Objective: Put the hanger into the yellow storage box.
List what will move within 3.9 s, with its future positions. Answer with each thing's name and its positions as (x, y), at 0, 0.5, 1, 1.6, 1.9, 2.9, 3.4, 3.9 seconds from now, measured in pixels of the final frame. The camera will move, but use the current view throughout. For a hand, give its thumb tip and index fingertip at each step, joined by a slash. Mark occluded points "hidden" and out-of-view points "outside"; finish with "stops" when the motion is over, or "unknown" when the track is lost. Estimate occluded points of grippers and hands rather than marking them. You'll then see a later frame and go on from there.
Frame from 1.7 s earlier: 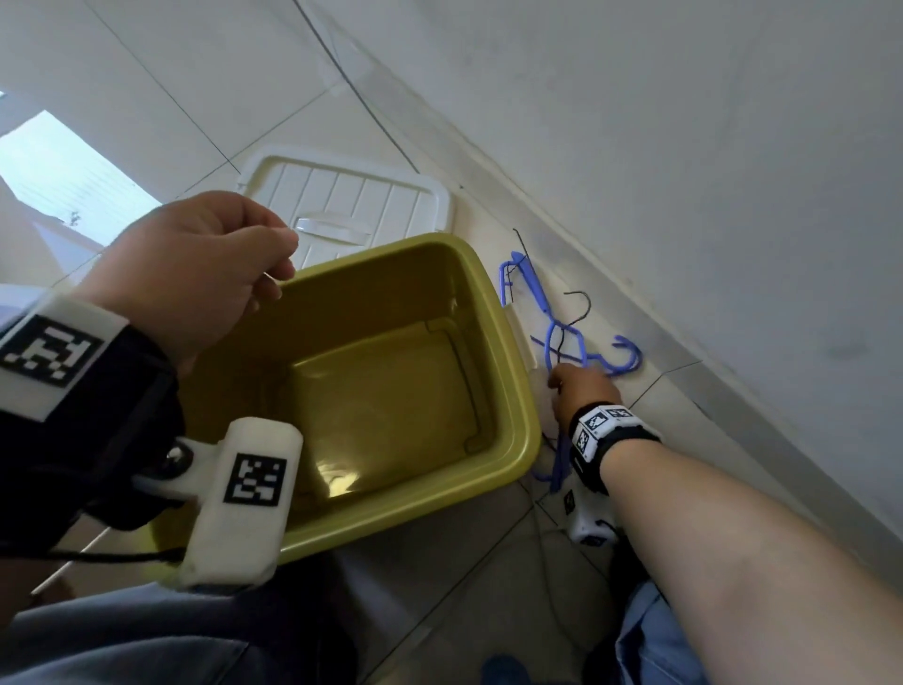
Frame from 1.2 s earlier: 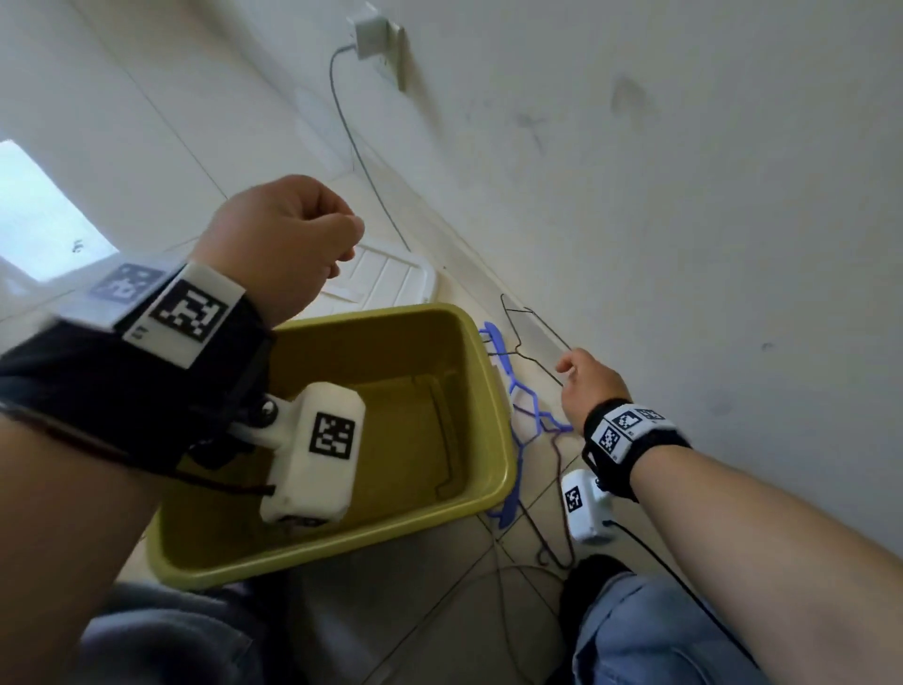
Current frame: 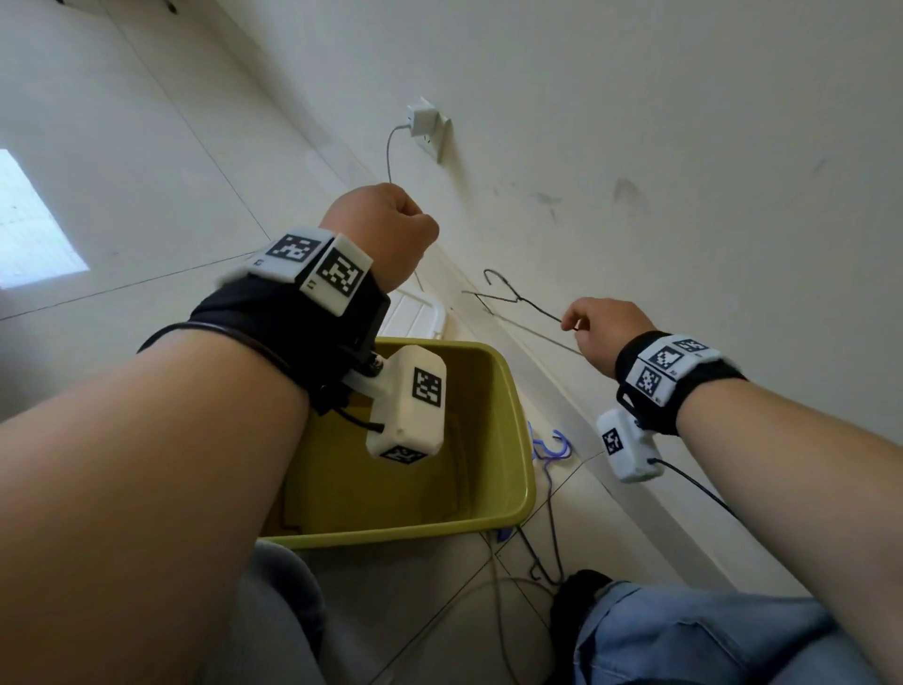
black wire hanger: (533, 316) (435, 386) (419, 417) (402, 448) stops
blue plastic hanger: (538, 452) (538, 452) (538, 452) (538, 452) (538, 452) (528, 416) (558, 372) (440, 372)
left hand: (427, 217)/(433, 230) (397, 219)/(407, 235) (396, 236)/(403, 252) (470, 261)/(469, 271) (497, 285)/(493, 296) (476, 300)/(476, 311) (464, 269)/(464, 283) (423, 240)/(424, 255)
right hand: (587, 326)/(565, 327) (474, 380)/(452, 371) (419, 422)/(416, 431) (537, 392)/(528, 382) (563, 450)/(557, 442) (533, 470)/(526, 461) (587, 416)/(569, 405) (494, 403)/(481, 366)

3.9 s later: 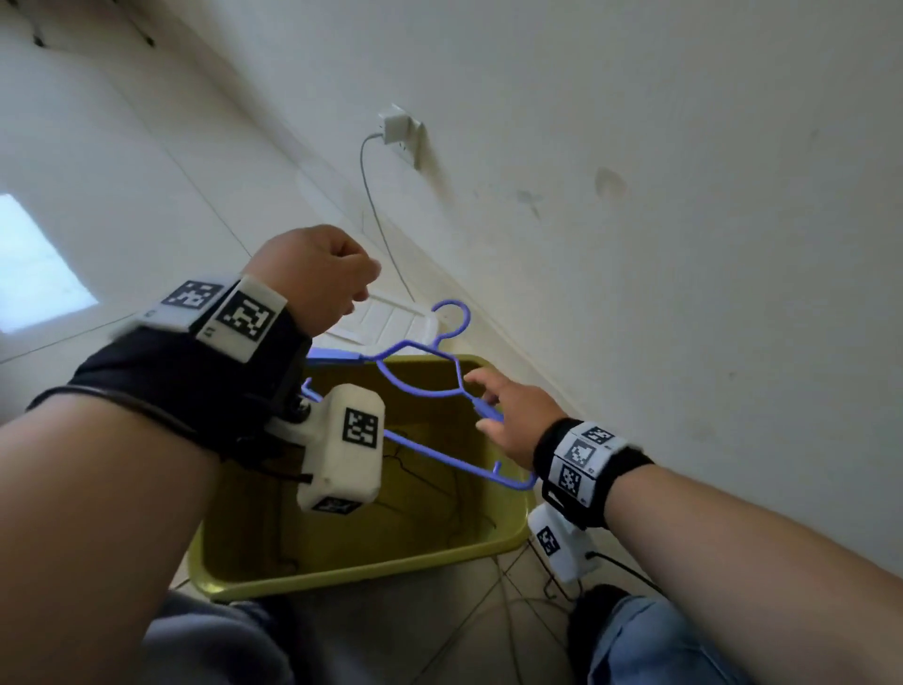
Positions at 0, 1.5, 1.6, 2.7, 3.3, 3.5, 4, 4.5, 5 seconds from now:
blue plastic hanger: (416, 393) (398, 482) stops
purple wire hanger: (553, 582) (553, 582) (553, 582) (545, 454) (581, 350) (564, 329) (381, 452) (375, 450) (375, 440)
left hand: (373, 257)/(377, 273) (442, 291)/(441, 304) (451, 299)/(451, 312) (465, 317)/(466, 328) (461, 285)/(461, 297) (447, 274)/(447, 288) (356, 256)/(362, 276) (305, 269)/(309, 288) (316, 280)/(320, 297)
right hand: (479, 421)/(463, 381) (545, 419)/(536, 411) (572, 435)/(563, 430) (562, 496)/(557, 478) (588, 390)/(577, 361) (587, 369)/(558, 334) (444, 458)/(396, 433) (433, 469)/(393, 439) (441, 440)/(399, 422)

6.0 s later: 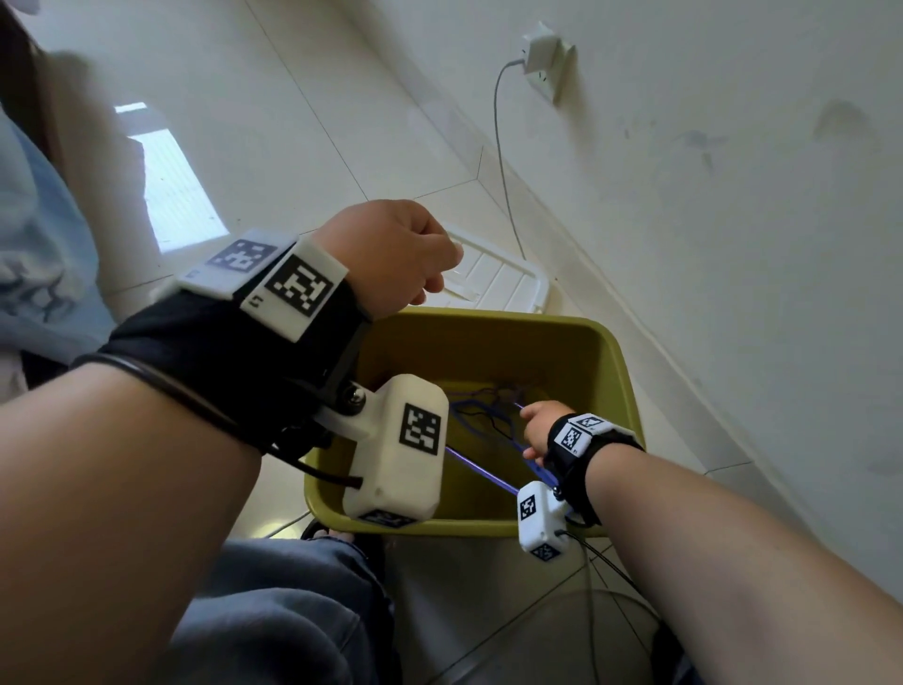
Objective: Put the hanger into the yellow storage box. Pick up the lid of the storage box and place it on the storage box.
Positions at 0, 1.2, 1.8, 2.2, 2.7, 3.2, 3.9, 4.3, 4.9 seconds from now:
white plastic box lid: (473, 280) (473, 280) (473, 280) (473, 280) (473, 280) (473, 280) (483, 271) (484, 246) (490, 251)
left hand: (460, 240)/(460, 258) (502, 239)/(504, 256) (501, 227)/(502, 243) (493, 263)/(495, 271) (452, 259)/(450, 264) (422, 244)/(422, 248) (390, 226)/(399, 228) (383, 236)/(394, 239) (402, 233)/(412, 236)
right hand: (533, 433)/(519, 413) (547, 437)/(541, 425) (580, 283)/(568, 273) (601, 274)/(589, 269) (574, 320)/(542, 300) (543, 335)/(511, 310) (546, 333)/(526, 336) (534, 320)/(521, 309) (531, 301)/(519, 301)

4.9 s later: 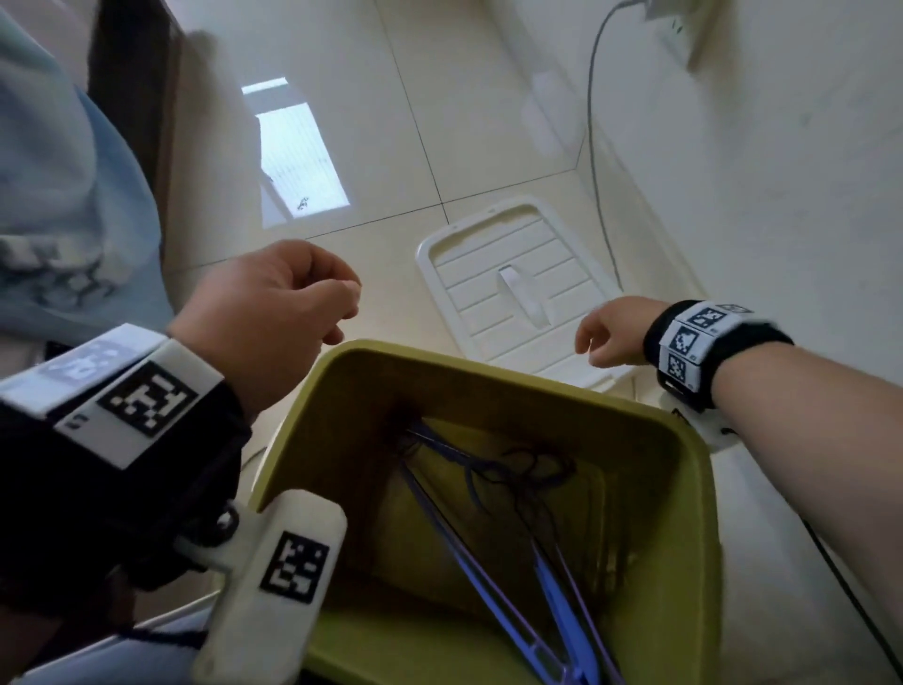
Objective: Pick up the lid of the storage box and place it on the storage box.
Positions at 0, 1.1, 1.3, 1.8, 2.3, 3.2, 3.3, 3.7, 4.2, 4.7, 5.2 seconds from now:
white plastic box lid: (522, 297) (522, 297) (522, 297) (522, 297) (521, 286) (375, 76) hidden outside (433, 622) (459, 541) (462, 541)
left hand: (355, 274)/(369, 280) (332, 303)/(335, 310) (327, 303)/(339, 309) (329, 318)/(336, 318) (330, 318)/(333, 319) (279, 266)/(289, 276) (220, 246)/(231, 260) unknown
right hand: (595, 356)/(579, 351) (620, 369)/(626, 348) (619, 366)/(633, 347) (611, 375)/(622, 336) (619, 353)/(620, 340) (670, 141)/(729, 87) (791, 54)/outside (887, 302)/outside (697, 418)/(698, 428) (658, 436)/(690, 389) (683, 573)/(723, 563)

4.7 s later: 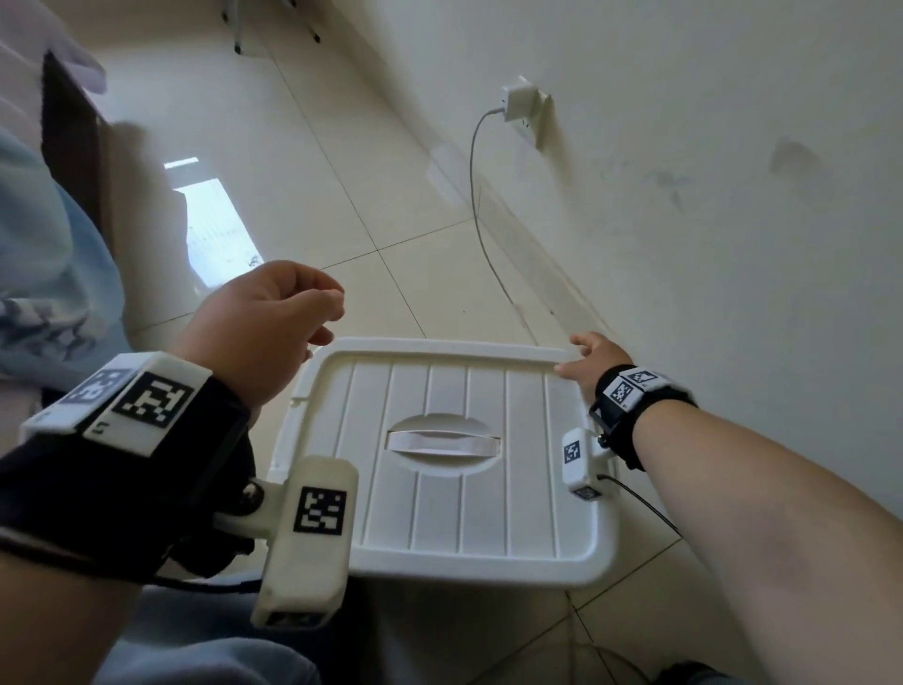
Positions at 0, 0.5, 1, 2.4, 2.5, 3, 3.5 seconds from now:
left hand: (341, 291)/(350, 291) (417, 292)/(424, 300) (425, 296)/(435, 303) (165, 308)/(188, 313) (149, 312)/(178, 316) (152, 309)/(180, 313) (198, 297)/(215, 302)
right hand: (556, 369)/(571, 340) (585, 448)/(611, 444) (590, 453)/(624, 447) (280, 479)/(275, 446) (291, 477)/(279, 461) (308, 463)/(296, 458) (314, 461)/(296, 451)

